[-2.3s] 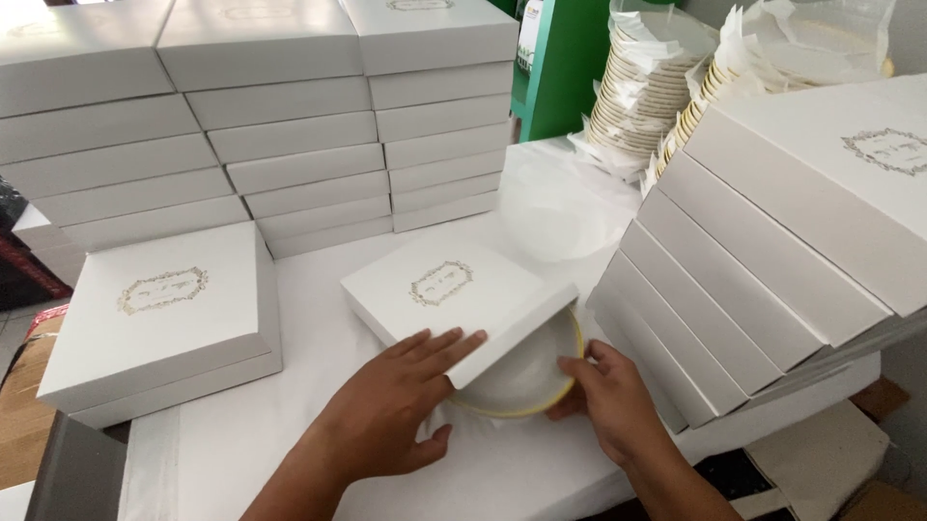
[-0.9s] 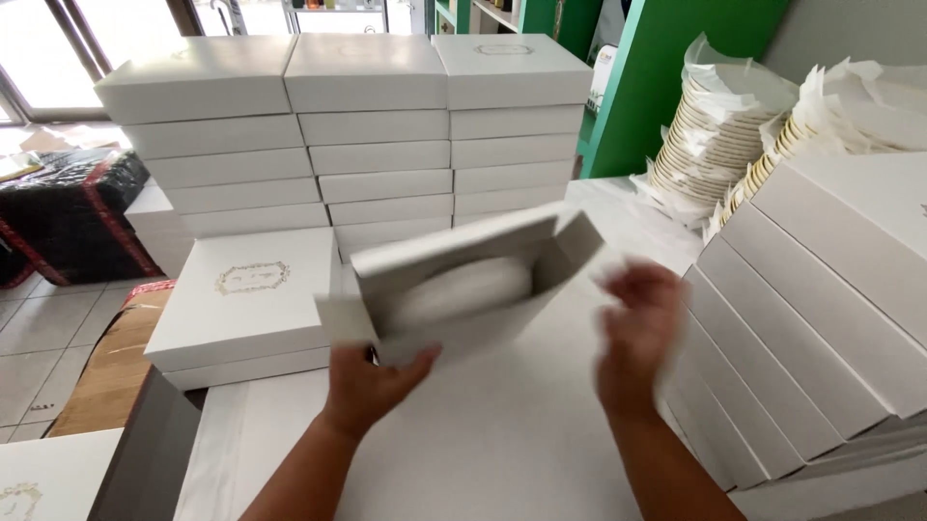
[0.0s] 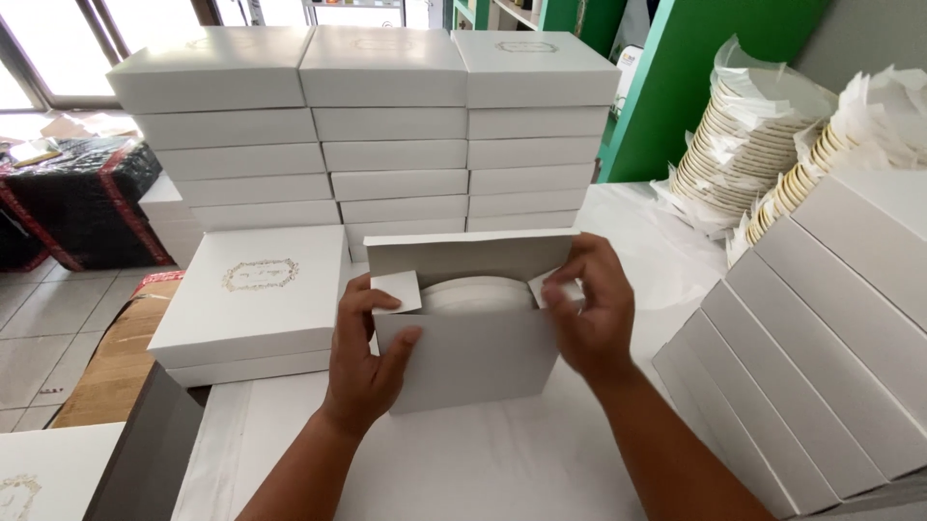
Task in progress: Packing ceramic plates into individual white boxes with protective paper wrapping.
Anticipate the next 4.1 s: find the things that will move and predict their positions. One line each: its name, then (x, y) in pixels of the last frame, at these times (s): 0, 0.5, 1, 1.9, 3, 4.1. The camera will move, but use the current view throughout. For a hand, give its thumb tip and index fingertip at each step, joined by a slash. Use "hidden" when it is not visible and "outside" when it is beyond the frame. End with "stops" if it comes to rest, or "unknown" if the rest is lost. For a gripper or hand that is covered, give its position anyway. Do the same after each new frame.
left hand: (407, 336)/(387, 312) (385, 329)/(377, 277) (381, 312)/(387, 312) (371, 315)/(395, 316) (384, 313)/(392, 301) (391, 316)/(372, 290)
right hand: (553, 288)/(558, 287) (585, 285)/(564, 275) (586, 300)/(581, 295) (542, 318)/(549, 293) (455, 300)/(448, 295) (386, 301)/(374, 292)

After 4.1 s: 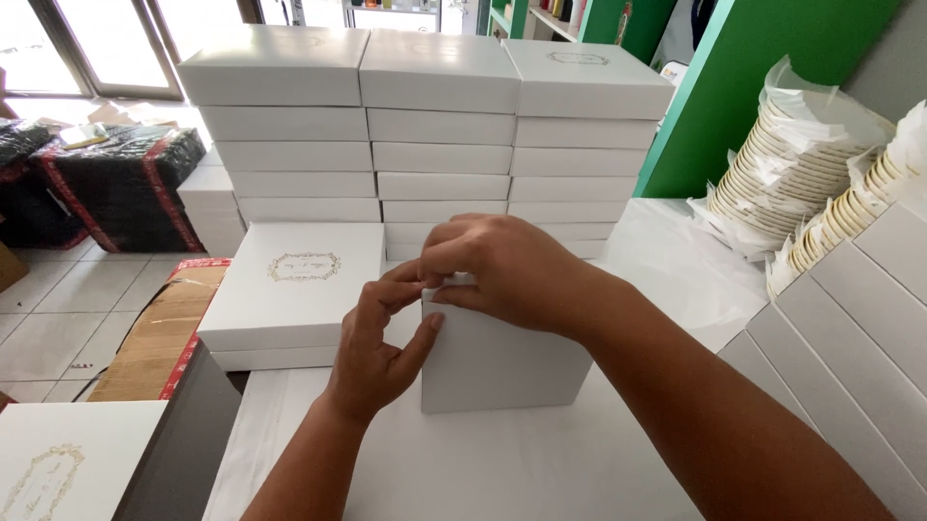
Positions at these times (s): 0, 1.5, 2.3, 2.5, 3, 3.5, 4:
left hand: (437, 314)/(421, 287) (442, 315)/(417, 288) (434, 310)/(428, 287) (448, 319)/(427, 288) (449, 317)/(427, 281) (447, 324)/(447, 285) (445, 330)/(448, 301)
right hand: (436, 299)/(427, 289) (439, 288)/(436, 284) (444, 288)/(437, 281) (439, 290)/(427, 286) (444, 289)/(425, 297) (619, 263)/(609, 249) (634, 275)/(610, 272)

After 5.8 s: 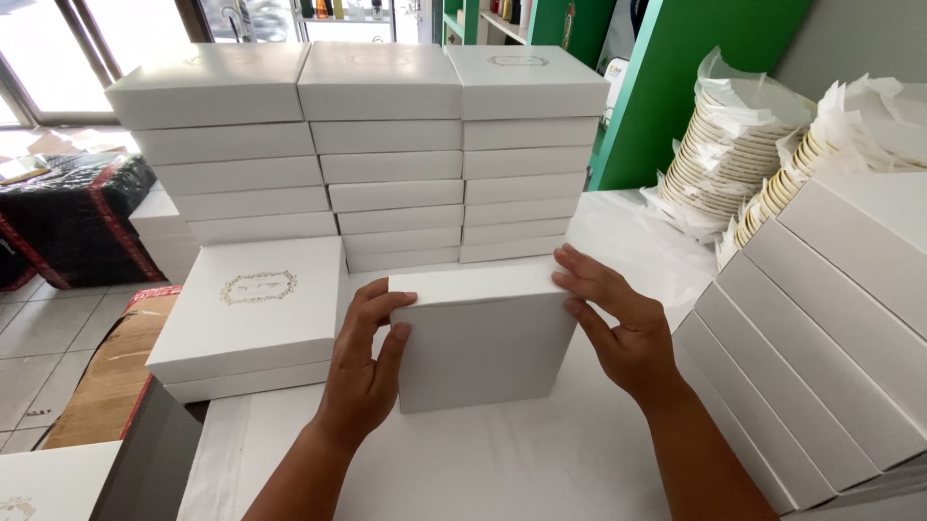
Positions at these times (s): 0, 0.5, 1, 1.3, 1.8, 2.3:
white box with gold emblem: (482, 334) (481, 336) (487, 342) (519, 397) (412, 381) (254, 284)
left hand: (400, 326)/(412, 301) (399, 321)/(409, 311) (427, 343)/(407, 324) (435, 456)/(442, 389) (290, 505)/(348, 461) (184, 382)/(205, 308)
right hand: (574, 302)/(554, 277) (431, 311)/(415, 310) (575, 372)/(611, 311) (649, 400)/(560, 415) (510, 413)/(473, 370) (324, 280)/(316, 288)

